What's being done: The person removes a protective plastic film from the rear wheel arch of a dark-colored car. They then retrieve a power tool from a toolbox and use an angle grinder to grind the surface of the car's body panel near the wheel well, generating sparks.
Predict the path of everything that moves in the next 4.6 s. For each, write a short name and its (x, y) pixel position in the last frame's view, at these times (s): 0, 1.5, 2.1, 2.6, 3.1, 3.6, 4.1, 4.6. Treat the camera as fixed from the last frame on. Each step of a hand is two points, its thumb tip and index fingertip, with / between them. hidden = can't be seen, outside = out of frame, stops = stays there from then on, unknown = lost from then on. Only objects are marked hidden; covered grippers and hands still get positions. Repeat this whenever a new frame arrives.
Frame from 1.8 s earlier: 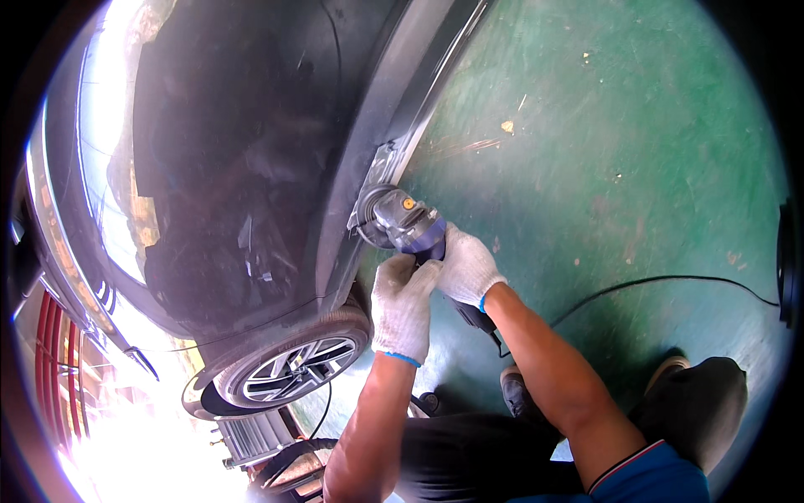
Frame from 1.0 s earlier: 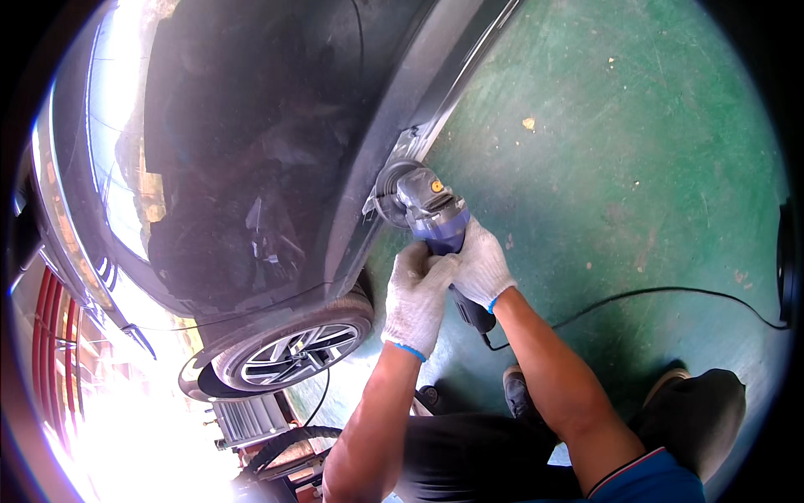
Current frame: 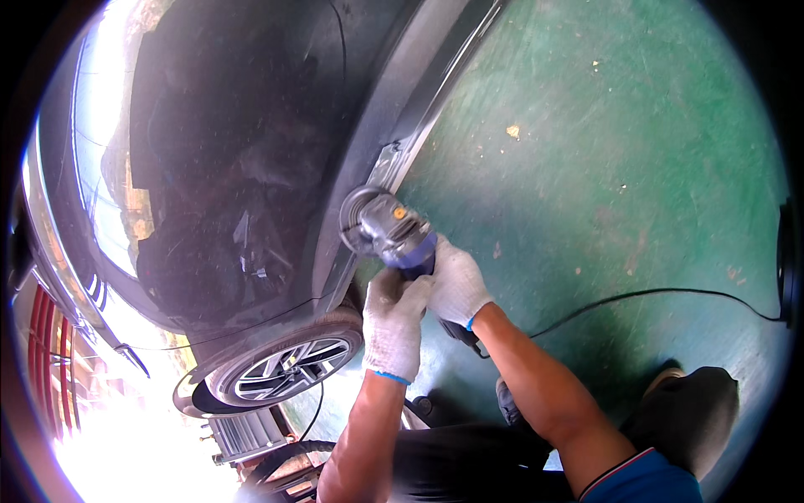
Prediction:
blue corded angle grinder: (412, 250) (549, 213) (576, 217) (548, 226) (426, 261) (410, 265) (401, 270) (398, 273)
left hand: (427, 281)/(416, 267) (380, 187)/(397, 152) (429, 104)/(445, 73) (376, 294)/(370, 258) (430, 281)/(436, 264) (418, 286)/(418, 276) (408, 291)/(411, 278) (404, 294)/(405, 282)
right hand: (416, 278)/(426, 249) (520, 235)/(531, 225) (547, 234)/(559, 222) (518, 248)/(531, 233) (418, 289)/(438, 259) (405, 295)/(419, 269) (399, 299)/(410, 268) (395, 301)/(405, 275)

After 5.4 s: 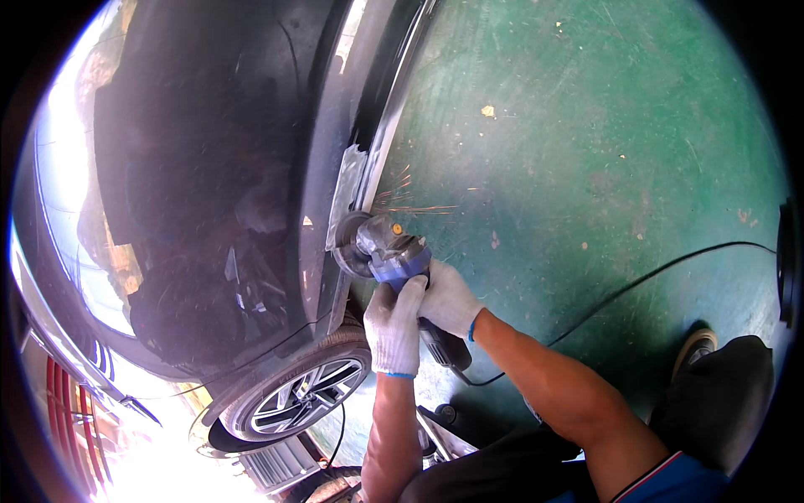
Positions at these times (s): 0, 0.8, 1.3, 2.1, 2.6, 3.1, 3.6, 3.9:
blue corded angle grinder: (402, 263) (411, 233) (409, 231) (408, 251) (410, 256) (399, 275) stops
left hand: (417, 279)/(417, 274) (428, 247)/(421, 250) (427, 245)/(422, 250) (423, 264)/(420, 265) (418, 274)/(418, 274) (409, 286)/(412, 286) stops
right hand: (401, 296)/(402, 272) (405, 261)/(403, 245) (405, 260)/(404, 247) (405, 282)/(404, 267) (406, 289)/(403, 272) (399, 306)/(399, 285) stops

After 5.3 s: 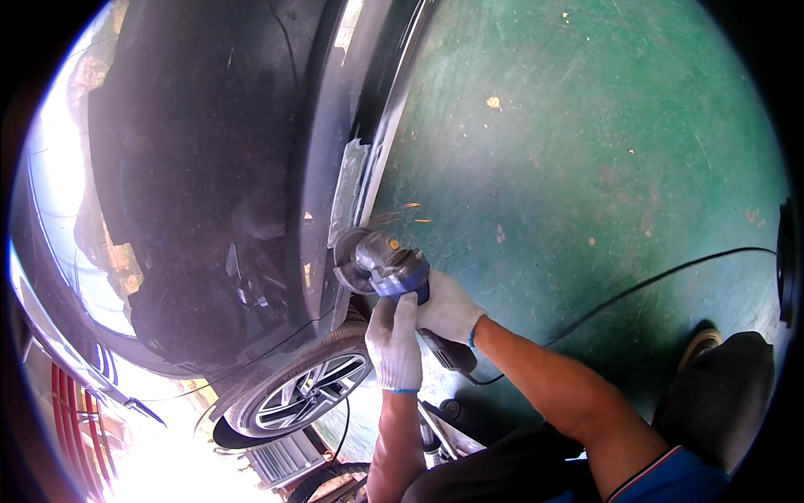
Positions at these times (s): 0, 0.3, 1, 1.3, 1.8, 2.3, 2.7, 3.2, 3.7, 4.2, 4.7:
blue corded angle grinder: (402, 279) (403, 259) (396, 277) (403, 254) (403, 237) (414, 218) (413, 218) (447, 242) (543, 210) (557, 204) (513, 214)
left hand: (406, 296)/(407, 288) (409, 281)/(409, 270) (400, 299)/(399, 284) (405, 280)/(401, 266) (405, 264)/(403, 250) (412, 249)/(407, 235) (415, 246)/(408, 233) (455, 297)/(435, 268) (423, 227)/(398, 180) (397, 219)/(386, 168) (450, 247)/(426, 225)
right hand: (399, 312)/(404, 285) (398, 294)/(406, 265) (395, 308)/(405, 277) (394, 289)/(405, 253) (395, 275)/(405, 237) (398, 260)/(411, 228) (400, 260)/(412, 230) (437, 279)/(438, 257) (521, 230)/(526, 219) (535, 221)/(541, 211) (487, 245)/(499, 218)

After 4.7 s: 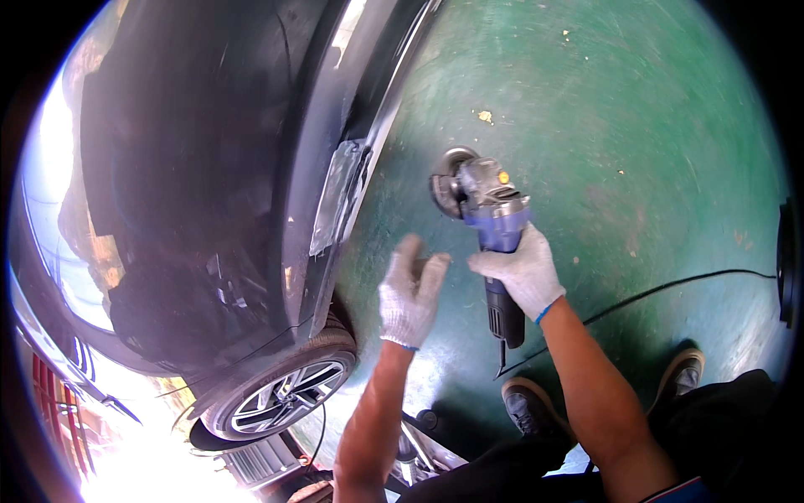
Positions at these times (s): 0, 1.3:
blue corded angle grinder: (500, 229) (435, 217)
left hand: (435, 259)/(411, 235) (456, 232)/(447, 222)
right hand: (472, 259)/(485, 232) (439, 240)/(455, 215)

